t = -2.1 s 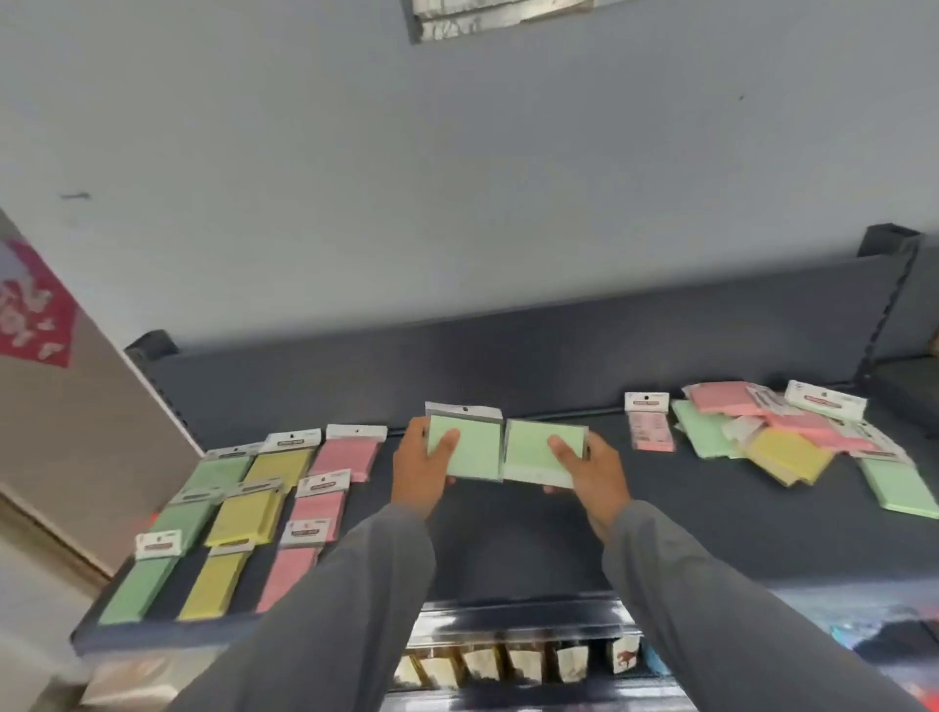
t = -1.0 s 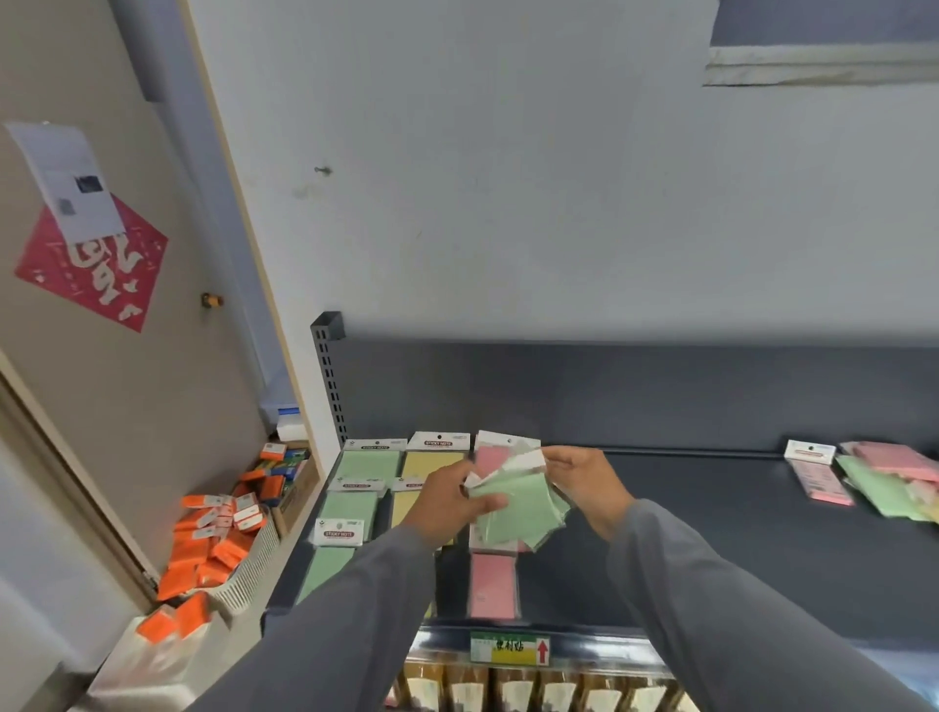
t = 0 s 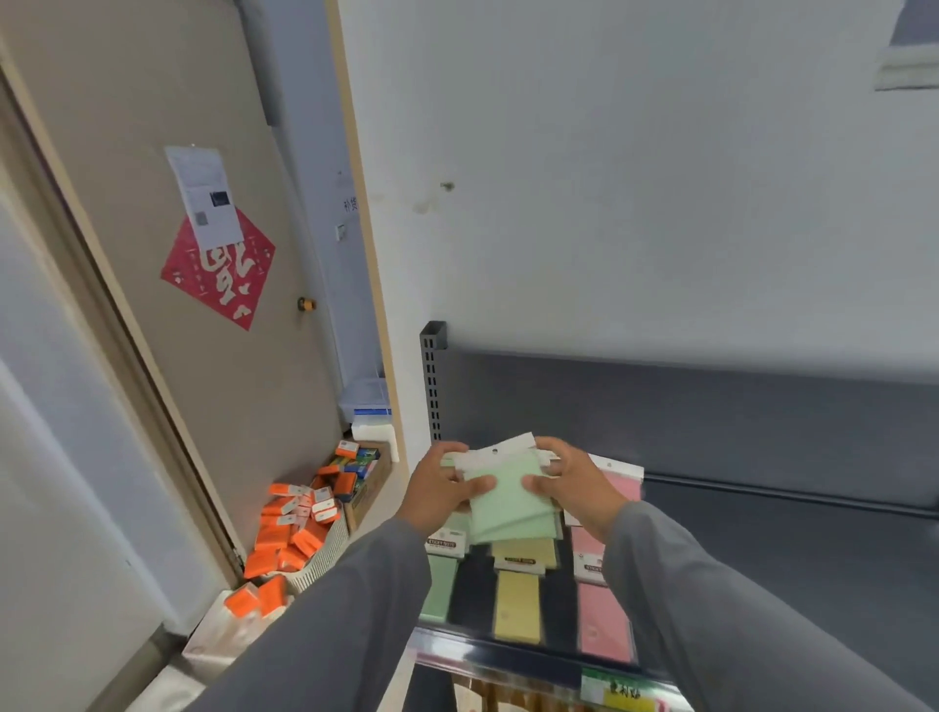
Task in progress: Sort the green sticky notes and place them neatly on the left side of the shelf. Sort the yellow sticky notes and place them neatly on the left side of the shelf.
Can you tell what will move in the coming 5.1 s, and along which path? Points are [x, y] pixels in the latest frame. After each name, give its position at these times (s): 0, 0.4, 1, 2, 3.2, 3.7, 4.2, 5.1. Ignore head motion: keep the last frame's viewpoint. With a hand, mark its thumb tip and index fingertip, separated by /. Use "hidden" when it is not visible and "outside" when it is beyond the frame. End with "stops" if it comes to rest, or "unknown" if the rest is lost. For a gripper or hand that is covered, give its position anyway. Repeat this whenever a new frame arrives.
square green sticky note pack: [506, 489] [465, 459] [462, 472] hidden hidden hidden [456, 469] [456, 469]
square green sticky note pack: [515, 512] [468, 471] hidden hidden hidden hidden hidden hidden
square yellow sticky note pack: outside outside outside outside outside outside outside [562, 542]
square yellow sticky note pack: outside outside outside outside outside outside outside [670, 528]
left hand: [496, 483]/[471, 454] [456, 463]/[452, 433] [446, 467]/[444, 449] outside outside outside outside [522, 551]/[531, 494]
right hand: [522, 482]/[521, 452] [486, 456]/[490, 441] [466, 474]/[468, 462] outside outside outside outside [701, 540]/[685, 482]

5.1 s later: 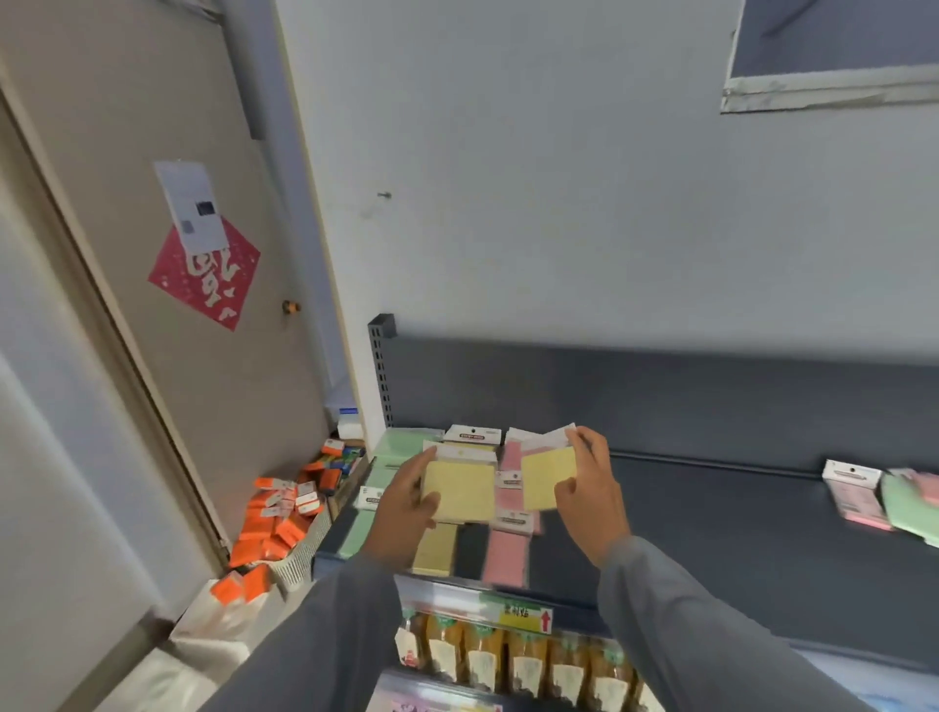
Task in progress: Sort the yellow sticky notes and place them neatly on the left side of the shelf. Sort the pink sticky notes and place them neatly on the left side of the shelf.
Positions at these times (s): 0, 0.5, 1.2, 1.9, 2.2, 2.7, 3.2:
square yellow sticky note pack: [461, 487] [458, 437] [447, 441] hidden hidden hidden hidden
square yellow sticky note pack: [549, 474] [527, 429] [454, 441] [463, 444] hidden hidden hidden
left hand: [431, 497]/[439, 450] [444, 446]/[450, 409] [415, 451]/[431, 440] [680, 465]/[675, 447] [895, 556]/[874, 529] outside outside
right hand: [575, 483]/[566, 438] [554, 447]/[545, 405] [476, 445]/[484, 419] [709, 519]/[739, 483] outside outside outside

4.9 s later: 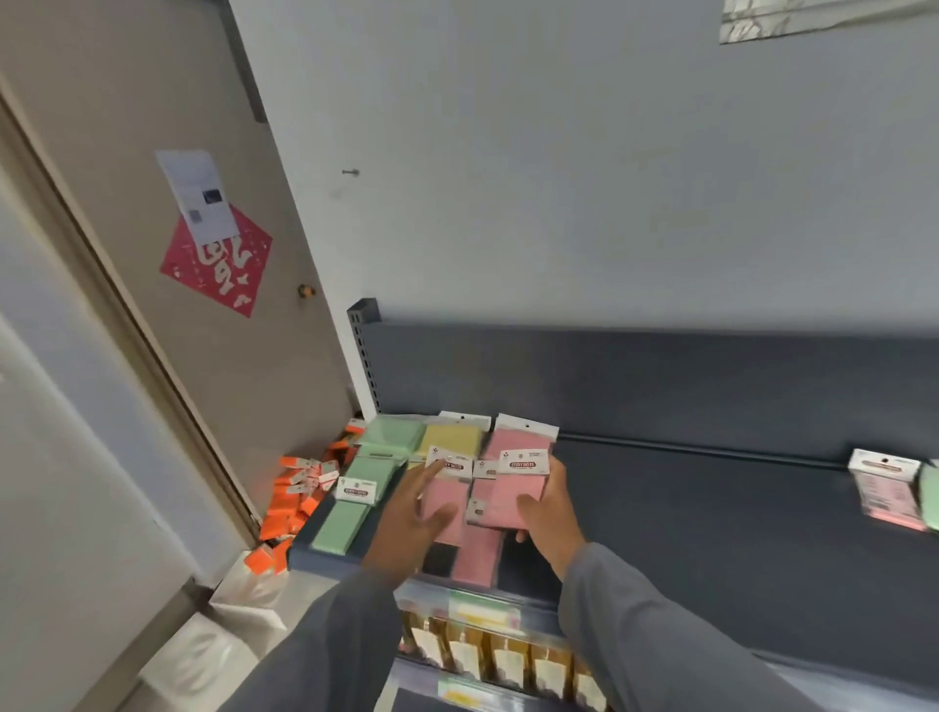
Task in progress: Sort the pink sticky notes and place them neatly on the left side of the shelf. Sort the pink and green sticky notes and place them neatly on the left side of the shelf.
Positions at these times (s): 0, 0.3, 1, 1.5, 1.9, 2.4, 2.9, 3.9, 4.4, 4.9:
narrow pink sticky note pack: [446, 499] [428, 498] [473, 546] [474, 549] [474, 549] [474, 549] [474, 549] [474, 549] [474, 549] hidden
medium pink sticky note pack: [514, 492] [490, 494] [497, 489] stops
narrow pink sticky note pack: [886, 490] [886, 490] [886, 490] [886, 490] [886, 490] [883, 489] [839, 450] [508, 460] [350, 465] [285, 465]
square green sticky note pack: hidden hidden outside outside outside outside outside [524, 461] [430, 423] [386, 428]
left hand: [457, 506]/[449, 460] [446, 498]/[434, 454] [478, 546]/[475, 526] [750, 556]/[743, 517] [906, 550]/[880, 512] [921, 524]/[907, 486] [825, 472]/[858, 453] [491, 462]/[484, 473] [350, 470]/[353, 437] [292, 466]/[297, 437]
right hand: [527, 502]/[536, 458] [505, 499]/[521, 439] [591, 553]/[613, 519] [858, 611]/[895, 560] outside outside/[926, 476] outside [545, 450]/[528, 457] [439, 421]/[443, 391] [388, 421]/[410, 394]

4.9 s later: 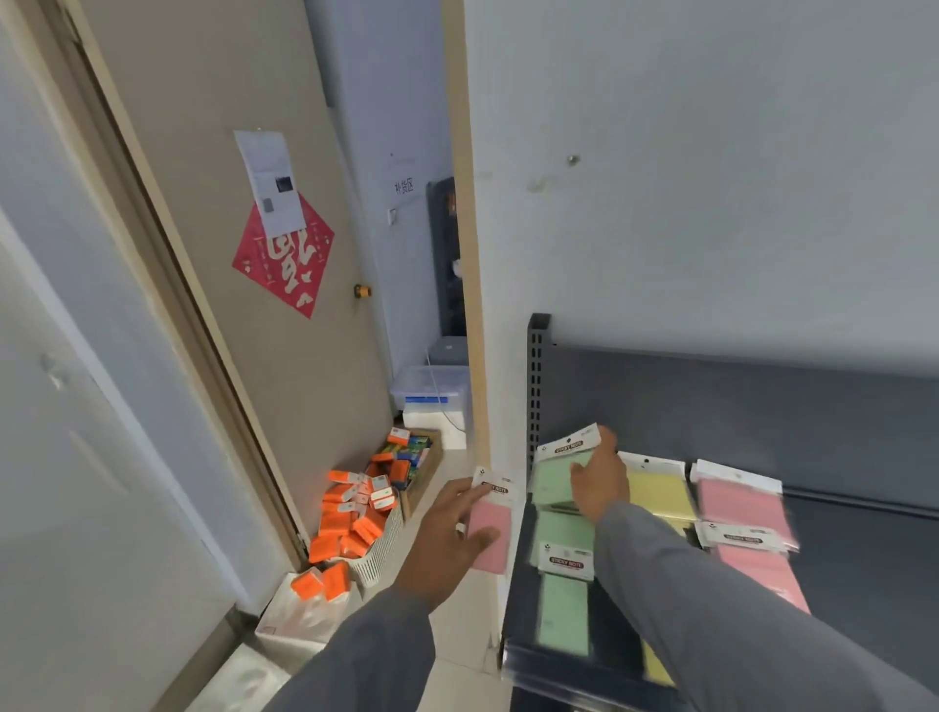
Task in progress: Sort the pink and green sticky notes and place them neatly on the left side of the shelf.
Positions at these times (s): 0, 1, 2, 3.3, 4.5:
narrow pink sticky note pack: [489, 529] [784, 667] [786, 657] stops
left hand: [493, 530]/[493, 490] [794, 672]/[771, 606] outside outside outside
right hand: [579, 467]/[601, 432] [792, 662]/[792, 602] outside outside outside

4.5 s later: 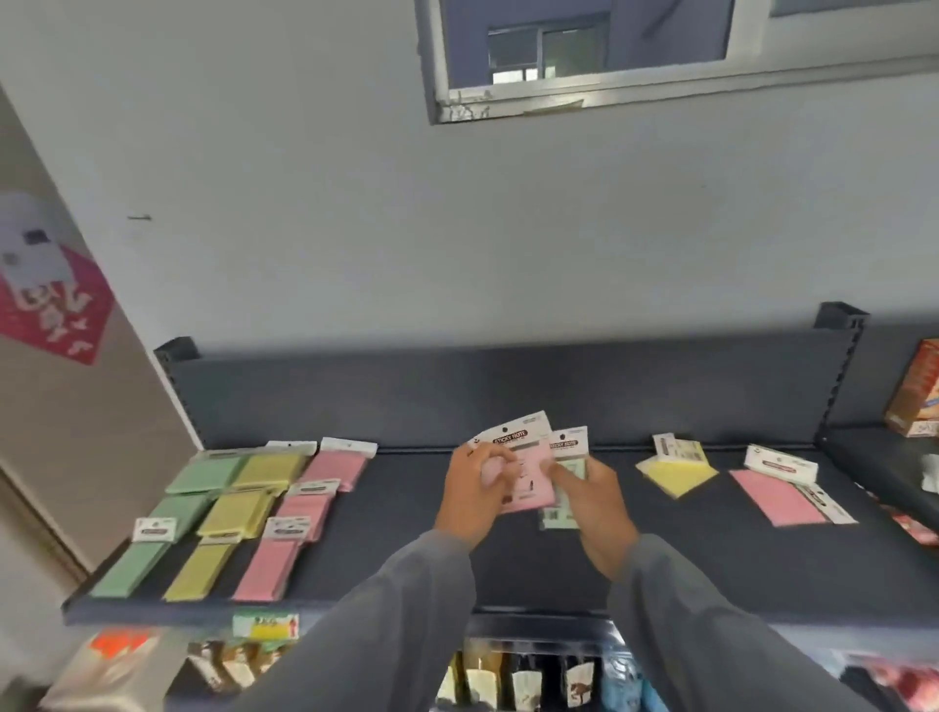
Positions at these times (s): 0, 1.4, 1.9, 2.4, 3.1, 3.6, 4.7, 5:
square pink sticky note pack: [518, 467] [357, 455] [328, 453] [335, 460] stops
narrow green sticky note pack: [563, 482] [337, 434] [306, 423] [117, 496] [98, 560] [119, 553] stops
square pink sticky note pack: [784, 498] [784, 498] [784, 498] [784, 498] [784, 498] [784, 498] [767, 497] [785, 517]
left hand: [515, 463]/[519, 461] [321, 457]/[322, 423] [298, 433]/[315, 439] [125, 500]/[141, 480] [103, 548]/[113, 512] [370, 528]/[389, 489] [753, 457]/[775, 435] [785, 485]/[779, 467]
right hand: [543, 467]/[543, 462] [356, 461]/[338, 446] [327, 420]/[336, 427] [150, 485]/[150, 482] [134, 550]/[155, 519] [405, 539]/[426, 495] [757, 511]/[779, 497] [833, 544]/[817, 530]

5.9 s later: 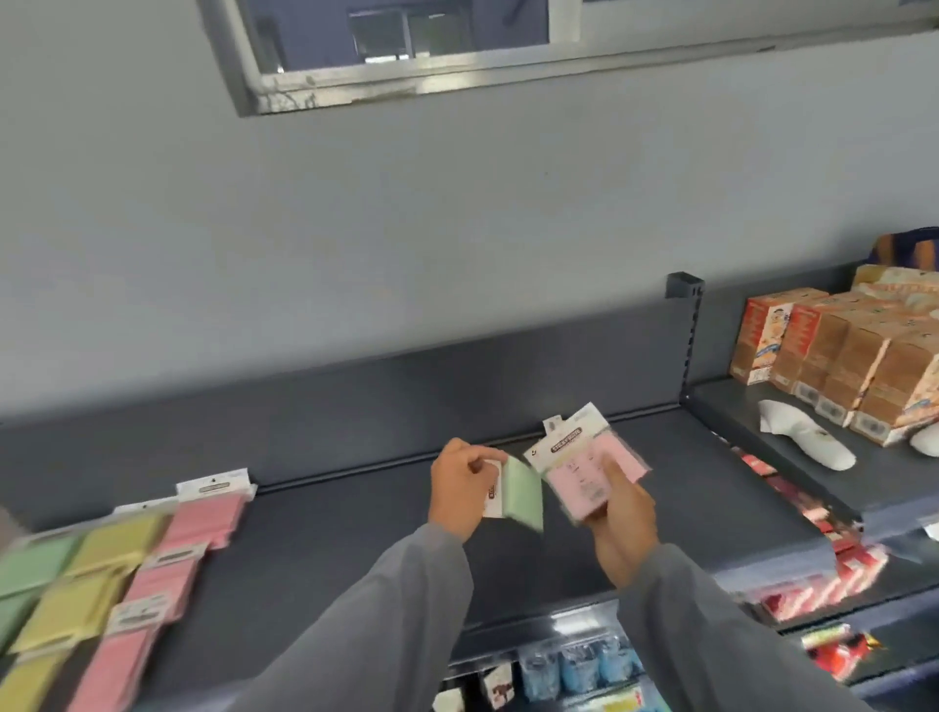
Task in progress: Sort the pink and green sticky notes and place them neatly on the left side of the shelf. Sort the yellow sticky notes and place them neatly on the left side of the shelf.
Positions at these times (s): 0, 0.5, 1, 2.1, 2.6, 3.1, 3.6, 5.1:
square pink sticky note pack: [590, 465] [118, 587] [24, 577] [194, 513] [206, 513] [206, 513] [206, 513] hidden
medium green sticky note pack: [515, 492] hidden hidden outside outside outside outside hidden
left hand: [482, 474]/[510, 464] [141, 576]/[163, 583] [8, 565]/[43, 558] [7, 533]/[11, 498] outside outside outside [569, 476]/[560, 445]
right hand: [602, 461]/[593, 458] [134, 603]/[137, 558] [50, 587]/[45, 568] [209, 514]/[220, 495] outside/[4, 497] outside outside/[3, 589] [571, 472]/[572, 431]

